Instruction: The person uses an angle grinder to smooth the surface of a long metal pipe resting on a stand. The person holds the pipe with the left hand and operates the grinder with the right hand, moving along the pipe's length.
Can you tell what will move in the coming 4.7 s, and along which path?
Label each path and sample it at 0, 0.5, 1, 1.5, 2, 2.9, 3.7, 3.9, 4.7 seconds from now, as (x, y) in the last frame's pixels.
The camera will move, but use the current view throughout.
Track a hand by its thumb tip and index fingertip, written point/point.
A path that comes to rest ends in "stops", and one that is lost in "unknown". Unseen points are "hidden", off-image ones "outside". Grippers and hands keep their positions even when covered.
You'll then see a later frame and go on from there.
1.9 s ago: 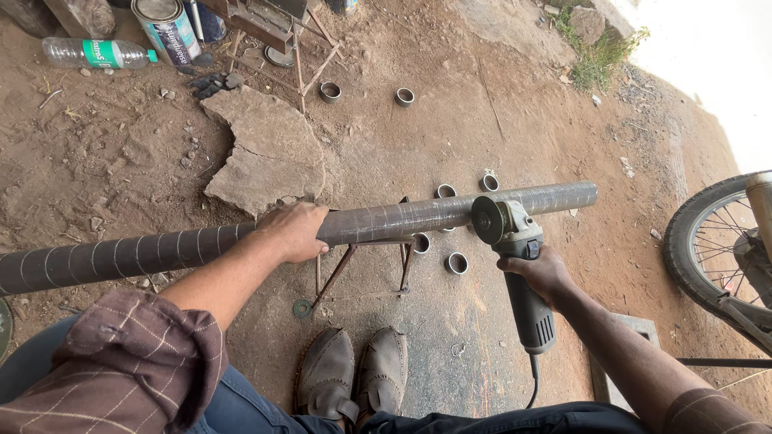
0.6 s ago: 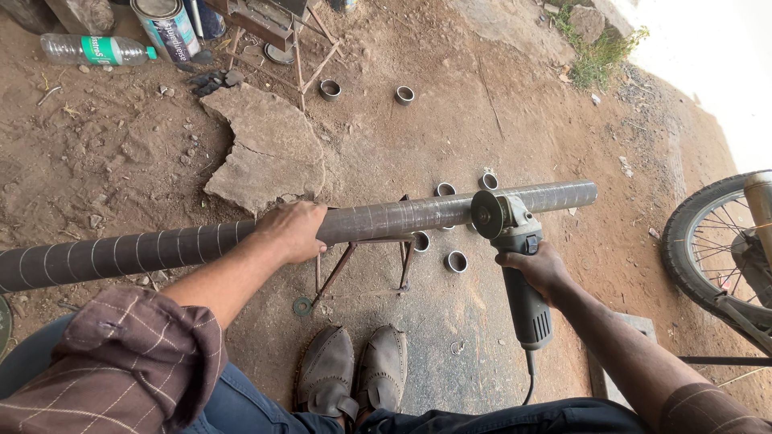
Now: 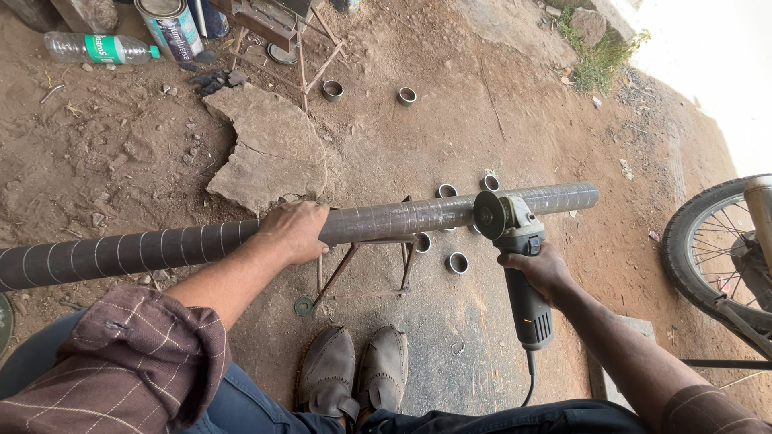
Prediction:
long metal pipe with white markings: (340, 225) (343, 227) (338, 225) (346, 219) (331, 227) (349, 227) (365, 221) stops
corded angle grinder: (521, 265) (522, 265) (535, 279) (561, 258) (554, 272) (524, 276) (552, 269) (546, 271) (531, 276)
left hand: (321, 251)/(316, 221) (324, 253)/(323, 208) (320, 260)/(319, 209) (328, 259)/(332, 198) (288, 262)/(293, 215) (301, 257)/(308, 232) (305, 249)/(309, 220) stops
right hand: (501, 264)/(511, 261) (502, 264)/(513, 260) (515, 279)/(527, 274) (537, 256)/(553, 255) (530, 273)/(544, 268) (505, 277)/(513, 270) (533, 268)/(541, 262) (529, 272)/(535, 262) (512, 276)/(520, 269)

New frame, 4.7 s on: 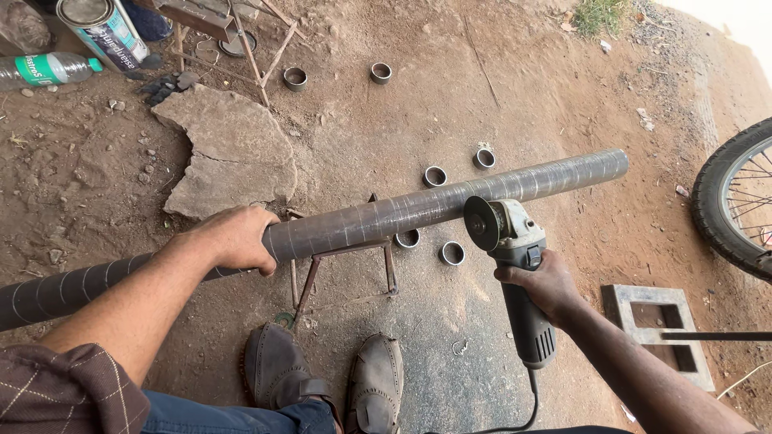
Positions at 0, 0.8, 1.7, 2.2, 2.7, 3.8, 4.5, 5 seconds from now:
long metal pipe with white markings: (330, 230) (328, 232) (322, 241) stops
left hand: (263, 277)/(272, 246) (269, 279)/(275, 243) (295, 275)/(283, 243) stops

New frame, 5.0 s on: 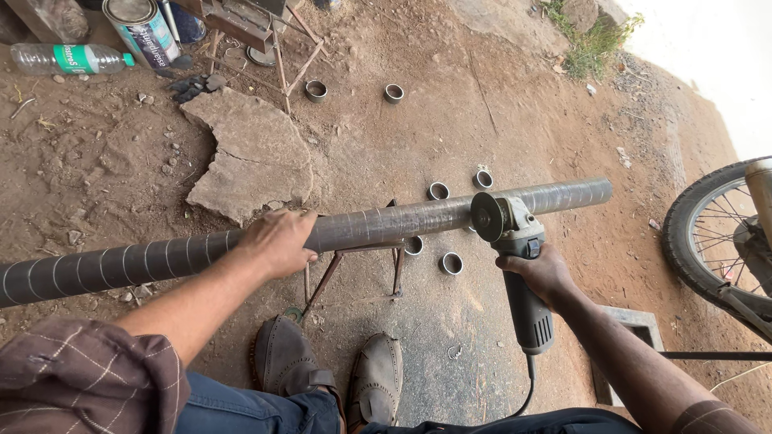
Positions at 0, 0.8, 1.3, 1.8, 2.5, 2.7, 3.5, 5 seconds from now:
left hand: (314, 261)/(307, 228) (316, 259)/(309, 229) (316, 252)/(314, 232) (315, 250)/(313, 228) (311, 243)/(311, 219) (313, 243)/(313, 221) (316, 252)/(309, 227) (312, 261)/(306, 217)

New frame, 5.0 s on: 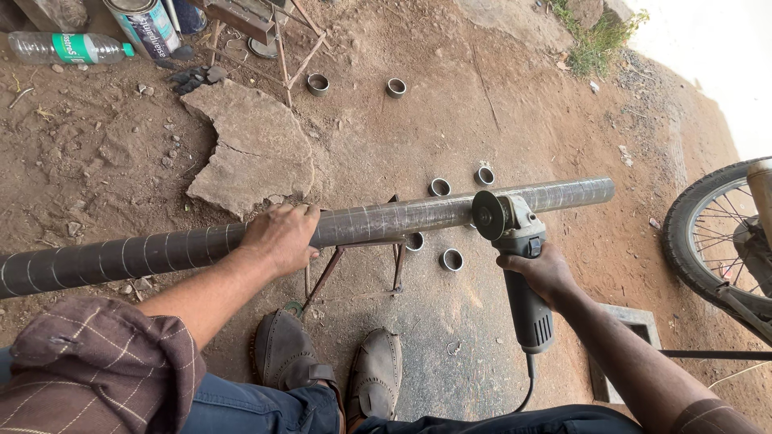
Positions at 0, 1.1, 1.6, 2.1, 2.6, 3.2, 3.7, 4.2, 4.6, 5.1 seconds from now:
corded angle grinder: (521, 265) (522, 265) (521, 264) (521, 265) (524, 264) (522, 269) (524, 293) (527, 272) (522, 270) (520, 270)
left hand: (313, 258)/(308, 214) (315, 257)/(314, 215) (312, 254)/(314, 208) (314, 257)/(308, 219) (315, 258)/(313, 210) (310, 248)/(314, 208) (320, 254)/(319, 232) (279, 261)/(281, 223) (286, 250)/(293, 233) (291, 262)/(295, 229)
right hand: (501, 265)/(512, 261) (502, 265)/(509, 261) (502, 265)/(510, 262) (501, 265)/(508, 261) (502, 265)/(511, 260) (502, 269)/(511, 265) (504, 292)/(513, 288) (507, 269)/(517, 264) stops

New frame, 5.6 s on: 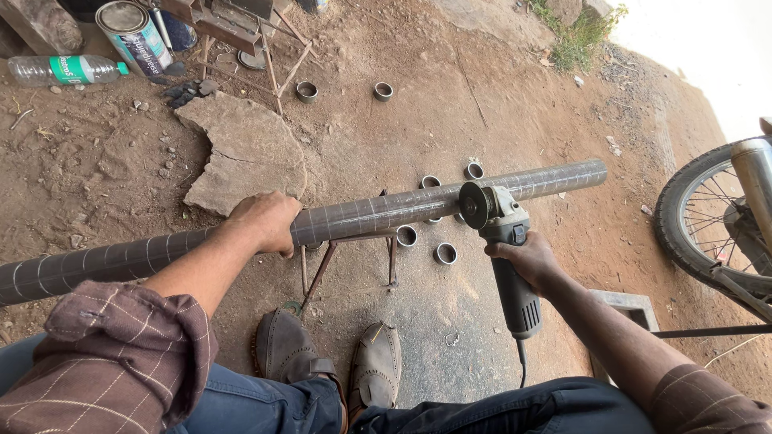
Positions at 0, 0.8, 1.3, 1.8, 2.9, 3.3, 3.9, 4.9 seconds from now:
left hand: (288, 257)/(288, 223) (303, 251)/(299, 205) (305, 250)/(297, 221) (305, 247)/(298, 216) (305, 252)/(302, 214) (304, 247)/(303, 208) (308, 251)/(303, 221) (306, 247)/(305, 202)

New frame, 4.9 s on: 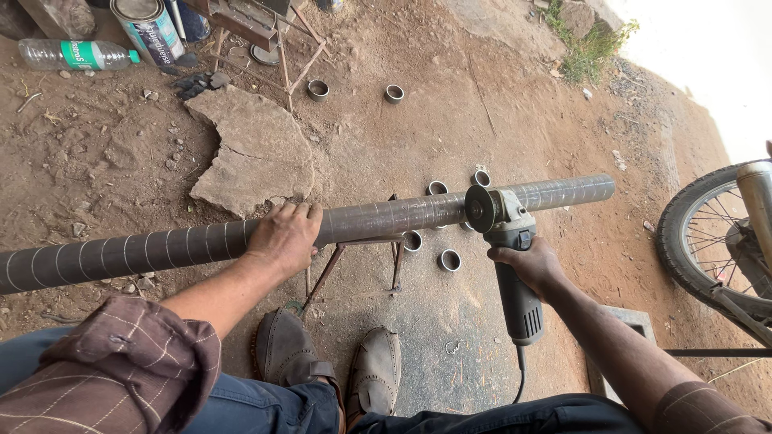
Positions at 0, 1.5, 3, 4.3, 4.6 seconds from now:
left hand: (312, 247)/(313, 202) (316, 253)/(314, 214) (315, 251)/(310, 222) (312, 250)/(308, 217) (303, 245)/(312, 203)

